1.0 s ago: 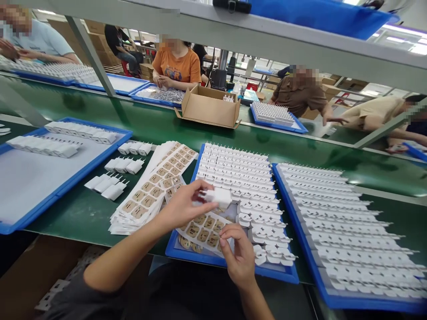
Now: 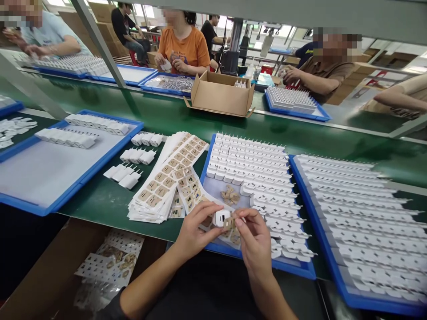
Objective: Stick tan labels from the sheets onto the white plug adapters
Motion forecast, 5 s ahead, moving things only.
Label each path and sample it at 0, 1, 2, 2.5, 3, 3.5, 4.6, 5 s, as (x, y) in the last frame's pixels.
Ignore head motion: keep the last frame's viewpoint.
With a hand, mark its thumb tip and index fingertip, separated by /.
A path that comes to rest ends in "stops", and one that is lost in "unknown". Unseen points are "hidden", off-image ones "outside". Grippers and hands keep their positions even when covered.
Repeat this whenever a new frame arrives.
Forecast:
white plug adapter: (222, 218) (221, 219) (220, 216) (220, 212) (221, 212) (221, 214) (187, 201) (100, 193)
tan label: (230, 222) (223, 220) (221, 217) (224, 219) (222, 221) (223, 223) (235, 192) (227, 197)
left hand: (222, 225)/(222, 207) (223, 224)/(224, 211) (220, 220)/(219, 212) (221, 220)/(221, 216) (224, 220)/(220, 215) (224, 223)/(224, 219) (186, 205)/(177, 187) (102, 198)/(87, 195)
right hand: (238, 218)/(238, 218) (232, 215)/(233, 214) (222, 220)/(224, 209) (223, 218)/(226, 211) (227, 216)/(227, 213) (227, 215)/(228, 215) (236, 197)/(235, 185) (230, 202)/(229, 196)

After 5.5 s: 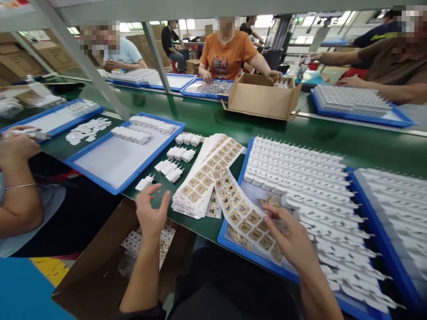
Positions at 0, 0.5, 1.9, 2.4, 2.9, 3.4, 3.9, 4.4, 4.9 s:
white plug adapter: hidden hidden hidden hidden (285, 232) (279, 239) (283, 240) stops
sheet of tan labels: (246, 216) (255, 218) (259, 223) (264, 215) stops
tan label: hidden hidden (351, 265) (365, 271) (302, 265) (292, 257) (291, 247) (290, 247) (287, 244)
left hand: (170, 193)/(163, 186) (250, 207)/(253, 203) (275, 220)/(272, 219) (305, 238)/(306, 231) (281, 228)/(279, 210) (279, 254)/(285, 226) (279, 253)/(288, 231) stops
right hand: (265, 215)/(261, 208) (298, 232)/(290, 216) (362, 271)/(364, 275) (380, 276)/(382, 277) (313, 267)/(316, 270) (302, 249)/(301, 249) (304, 245)/(307, 244) (300, 245)/(307, 245) (299, 243)/(304, 243)

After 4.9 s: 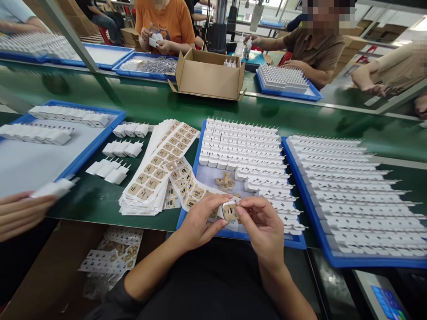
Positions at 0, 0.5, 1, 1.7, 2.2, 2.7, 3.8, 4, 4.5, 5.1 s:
white plug adapter: (228, 210) (227, 210) (224, 207) (223, 209) (225, 210) (225, 211) (70, 192) stops
sheet of tan labels: (193, 193) (193, 193) (193, 193) (193, 193) (193, 193) (193, 193) (193, 193) (193, 193) (204, 216) (212, 214)
tan label: (230, 212) (229, 211) (225, 207) (226, 214) (227, 216) (226, 214) (224, 183) hidden hidden hidden
left hand: (227, 222)/(232, 200) (227, 221)/(231, 201) (224, 219)/(222, 203) (229, 221)/(226, 208) (228, 219)/(229, 211) (228, 224)/(225, 206) (83, 195)/(60, 190) (117, 189)/(105, 180) (226, 203)/(235, 192) (225, 197)/(231, 185)
right hand: (239, 207)/(241, 207) (235, 206)/(237, 205) (225, 213)/(227, 199) (230, 204)/(228, 206) (232, 205)/(230, 206) (232, 209)/(228, 209) (230, 194)/(225, 185) (232, 199)/(225, 188) (238, 205)/(235, 193) (240, 210)/(236, 214)

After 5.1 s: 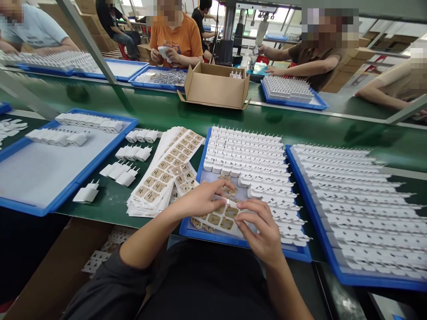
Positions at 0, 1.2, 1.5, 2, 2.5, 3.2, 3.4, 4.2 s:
white plug adapter: hidden hidden hidden hidden hidden (238, 205) (236, 210) (233, 218)
sheet of tan labels: (213, 216) (211, 217) (210, 217) (203, 196) stops
tan label: hidden (233, 210) (235, 206) (250, 208) (272, 215) (269, 229) (240, 233) (239, 222)
left hand: (227, 203)/(234, 191) (231, 202)/(237, 191) (228, 202)/(235, 192) (248, 218)/(254, 204) (253, 220)/(257, 203) (235, 203)/(236, 191) (230, 206)/(233, 196) (232, 227)/(240, 206)
right hand: (241, 217)/(237, 219) (230, 213)/(231, 206) (241, 212)/(239, 206) (255, 210)/(257, 200) (279, 214)/(279, 214) (278, 225)/(277, 223) (250, 228)/(247, 227) (248, 216)/(244, 216)

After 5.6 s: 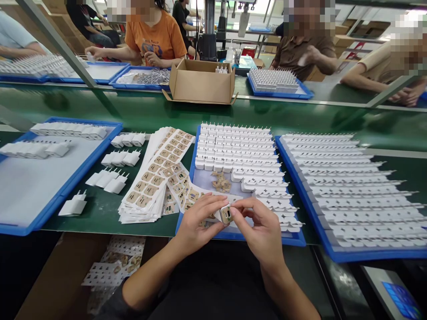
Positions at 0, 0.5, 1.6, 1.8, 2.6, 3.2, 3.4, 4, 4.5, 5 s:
white plug adapter: (225, 213) (221, 208) (221, 210) (222, 210) (222, 213) (226, 216) (226, 215) (227, 214) (223, 212) (166, 201)
tan label: (226, 214) (223, 209) (224, 217) (224, 217) (225, 218) (226, 223) (227, 222) (228, 221) (225, 216) (231, 178)
left hand: (225, 220)/(230, 203) (222, 217)/(222, 200) (223, 215)/(227, 211) (224, 216)/(226, 211) (227, 220)/(227, 209) (227, 220)/(229, 214) (226, 219)/(230, 213) (226, 219)/(231, 212) (226, 218)/(227, 207) (176, 205)/(169, 192)
right hand: (233, 208)/(230, 209) (222, 215)/(227, 198) (228, 209)/(228, 206) (231, 209)/(229, 207) (234, 213)/(232, 210) (232, 212)/(231, 212) (233, 211)/(231, 211) (232, 208)/(233, 210) (234, 213)/(231, 214) (234, 183)/(231, 176)

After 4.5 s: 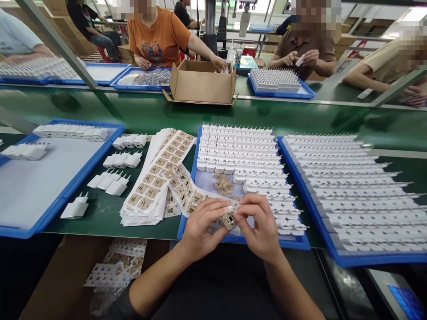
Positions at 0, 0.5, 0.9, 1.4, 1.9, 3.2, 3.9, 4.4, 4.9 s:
white plug adapter: (228, 218) (171, 205) (88, 208) (84, 209) stops
white plug adapter: hidden hidden hidden hidden hidden hidden hidden (234, 196) (223, 205)
sheet of tan labels: (191, 196) (191, 196) (191, 196) (191, 196) (204, 215) (208, 215) stops
tan label: (228, 220) (234, 181) (225, 187) hidden hidden hidden hidden hidden hidden
tan label: hidden hidden hidden hidden hidden hidden (238, 211) (233, 224) (223, 227)
left hand: (229, 223)/(231, 211) (178, 209)/(171, 195) (95, 212)/(80, 214) (116, 205)/(100, 202) (214, 196)/(221, 191) (218, 196)/(225, 189) (239, 181)/(242, 173) (232, 198)/(223, 186) (224, 213)/(221, 197)
right hand: (238, 218)/(235, 219) (237, 186)/(234, 178) (230, 190)/(228, 186) (231, 201)/(225, 193) (230, 203)/(223, 198) (226, 205)/(220, 207) (248, 209)/(245, 208) (241, 218)/(241, 220) (231, 221)/(230, 223)

